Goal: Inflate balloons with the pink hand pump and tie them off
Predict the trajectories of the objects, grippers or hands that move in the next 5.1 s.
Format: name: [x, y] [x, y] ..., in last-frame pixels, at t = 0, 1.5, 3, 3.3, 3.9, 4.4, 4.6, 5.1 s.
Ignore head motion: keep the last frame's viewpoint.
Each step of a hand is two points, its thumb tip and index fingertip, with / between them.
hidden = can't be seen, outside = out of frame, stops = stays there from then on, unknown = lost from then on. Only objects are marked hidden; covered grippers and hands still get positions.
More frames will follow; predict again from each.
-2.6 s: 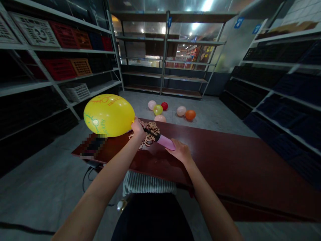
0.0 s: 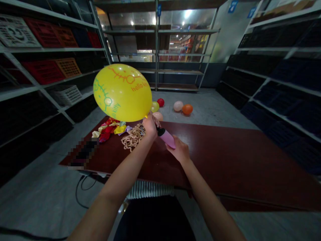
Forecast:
yellow Hello Kitty balloon: [123, 93] [161, 107] [168, 113] [165, 114] stops
pink hand pump: [167, 137] [156, 153] stops
left hand: [152, 112]/[153, 121] [148, 137]/[149, 140] [145, 139]/[144, 137] [145, 138]/[144, 140] [156, 124]/[154, 125] [152, 124]/[155, 123] [147, 130]/[149, 130] [144, 141]/[149, 139]
right hand: [168, 143]/[171, 135] [153, 138]/[148, 131] [157, 133]/[157, 132] [157, 133]/[157, 132] stops

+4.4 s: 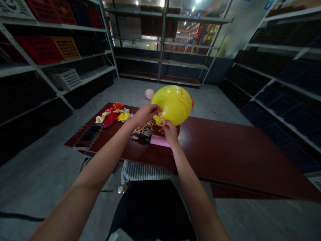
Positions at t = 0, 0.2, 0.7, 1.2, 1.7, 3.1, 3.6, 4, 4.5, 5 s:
yellow Hello Kitty balloon: [172, 105] [172, 105] [171, 105] [172, 105] [172, 105] [166, 89] [169, 93] [167, 96] [171, 99] [169, 98]
short beige string: hidden hidden hidden [150, 125] [160, 128] [173, 86] [176, 92] [178, 92] [180, 90] [173, 91]
left hand: [158, 112]/[161, 112] [152, 118]/[154, 118] [148, 129]/[152, 128] [151, 123]/[151, 123] [168, 117]/[169, 116] [175, 91]/[176, 92] [177, 95]/[179, 97] [176, 92]/[177, 95] [172, 88]/[171, 92] [171, 87]/[170, 90]
right hand: [162, 123]/[160, 123] [161, 122]/[160, 123] [162, 122]/[160, 123] [162, 123]/[160, 123] [162, 123]/[160, 122] [173, 92]/[169, 94] [178, 89]/[173, 90] [184, 86]/[179, 93] [191, 84]/[188, 91] [172, 94]/[171, 94]

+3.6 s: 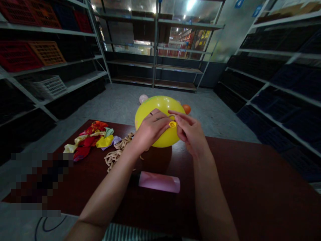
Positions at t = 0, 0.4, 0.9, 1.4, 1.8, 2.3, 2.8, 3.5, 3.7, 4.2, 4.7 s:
yellow Hello Kitty balloon: [160, 119] [158, 124] [164, 127] [162, 126] [179, 110] [169, 108] [160, 104] [178, 105] [175, 114] [158, 100] [165, 106]
short beige string: [171, 118] [174, 118] [176, 115] [166, 116] [161, 118] [155, 122] [164, 118] [163, 123] [168, 119] [179, 122] [177, 124]
left hand: [173, 124]/[175, 125] [171, 121]/[173, 122] [165, 113]/[164, 115] [164, 112]/[162, 113] [158, 108]/[162, 107] [153, 104]/[157, 104] [168, 111]/[168, 112] [167, 111]/[167, 113] [167, 111]/[167, 112] [177, 132]/[181, 130] [173, 129]/[177, 123]
right hand: [174, 116]/[167, 112] [182, 112]/[175, 118] [193, 110]/[188, 119] [166, 124]/[164, 122] [155, 130]/[158, 127] [158, 136]/[156, 138] [168, 120]/[170, 117] [159, 126]/[161, 133] [175, 118]/[179, 127] [184, 116]/[191, 124] [182, 119]/[187, 126]

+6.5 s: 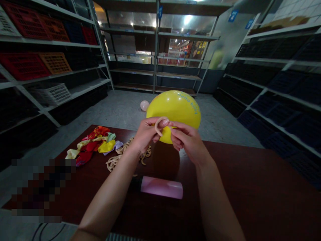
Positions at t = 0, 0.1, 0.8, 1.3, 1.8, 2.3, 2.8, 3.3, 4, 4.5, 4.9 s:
yellow Hello Kitty balloon: [174, 115] [176, 114] [172, 118] [172, 111] [176, 109] [179, 103] [186, 110] [176, 92] [180, 94] [203, 81] [189, 98]
short beige string: [162, 120] [161, 121] [162, 125] [176, 118] [179, 117] [173, 119] [169, 123] [175, 121] [159, 119] [165, 120] [164, 121]
left hand: [170, 121]/[170, 127] [170, 120]/[171, 125] [160, 107]/[160, 125] [177, 123]/[171, 118] [175, 125]/[179, 120] [171, 121]/[171, 124] [170, 120]/[169, 125] [176, 126]/[176, 117] [154, 107]/[155, 116] [160, 109]/[161, 112] [160, 110]/[163, 117]
right hand: [169, 130]/[164, 125] [165, 132]/[162, 130] [167, 124]/[167, 129] [174, 123]/[173, 123] [179, 124]/[174, 125] [176, 124]/[169, 123] [173, 125]/[168, 123] [178, 120]/[176, 122] [165, 125]/[163, 129] [169, 125]/[166, 126] [171, 126]/[168, 129]

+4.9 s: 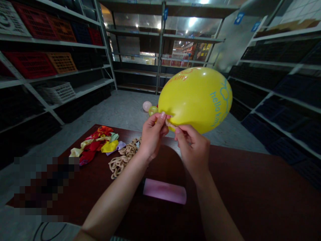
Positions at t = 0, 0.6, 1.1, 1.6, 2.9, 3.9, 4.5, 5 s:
yellow Hello Kitty balloon: [195, 100] [184, 99] [183, 99] [192, 84] [135, 111] hidden hidden hidden
pink hand pump: [160, 191] [160, 191] [160, 191] [160, 191] [149, 187] [157, 185] [158, 186] [156, 189]
short beige string: [170, 124] [161, 124] [161, 125] [179, 121] hidden hidden hidden hidden
small yellow balloon: [110, 147] [110, 147] [110, 147] [110, 147] [110, 147] [111, 148] [130, 141] [125, 142]
left hand: [167, 112]/[169, 120] [150, 111]/[150, 117] [149, 113]/[147, 118] [170, 114]/[170, 121] [103, 156]/[106, 145] [102, 143]/[109, 148] [126, 144]/[126, 148] [125, 145]/[125, 143]
right hand: [176, 129]/[173, 132] [172, 132]/[171, 139] [174, 131]/[173, 138] [188, 125]/[184, 129] [154, 192]/[155, 177] [159, 171]/[153, 175] [160, 174]/[153, 176] [157, 178]/[153, 184]

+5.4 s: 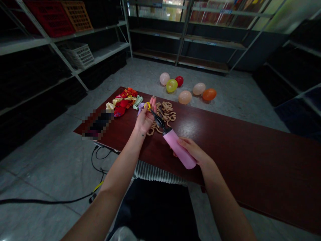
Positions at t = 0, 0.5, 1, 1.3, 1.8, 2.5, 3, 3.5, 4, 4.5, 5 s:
pink hand pump: [177, 146] [176, 144] [177, 143] [180, 143] [182, 144] [183, 144] [181, 144] [181, 146] [175, 156] [170, 138] [193, 132]
small yellow balloon: [148, 106] [150, 104] [151, 104] [153, 105] [152, 109] [153, 109] [153, 108] [152, 110] [148, 113] [120, 101] [129, 91]
left hand: [147, 104]/[152, 97] [154, 102]/[152, 98] [158, 106]/[152, 101] [161, 108]/[156, 103] [161, 109]/[162, 101] [163, 110]/[167, 103] [161, 106]/[169, 107] [158, 101]/[166, 107] [161, 110]/[164, 111] [131, 87]/[142, 90] [142, 74]/[147, 90]
right hand: [175, 139]/[171, 143] [174, 138]/[170, 140] [177, 136]/[173, 143] [179, 135]/[173, 143] [181, 133]/[170, 141] [182, 134]/[170, 143] [181, 134]/[170, 141] [180, 136]/[171, 142] [168, 152]/[168, 146] [171, 140]/[175, 125] [186, 134]/[190, 125]

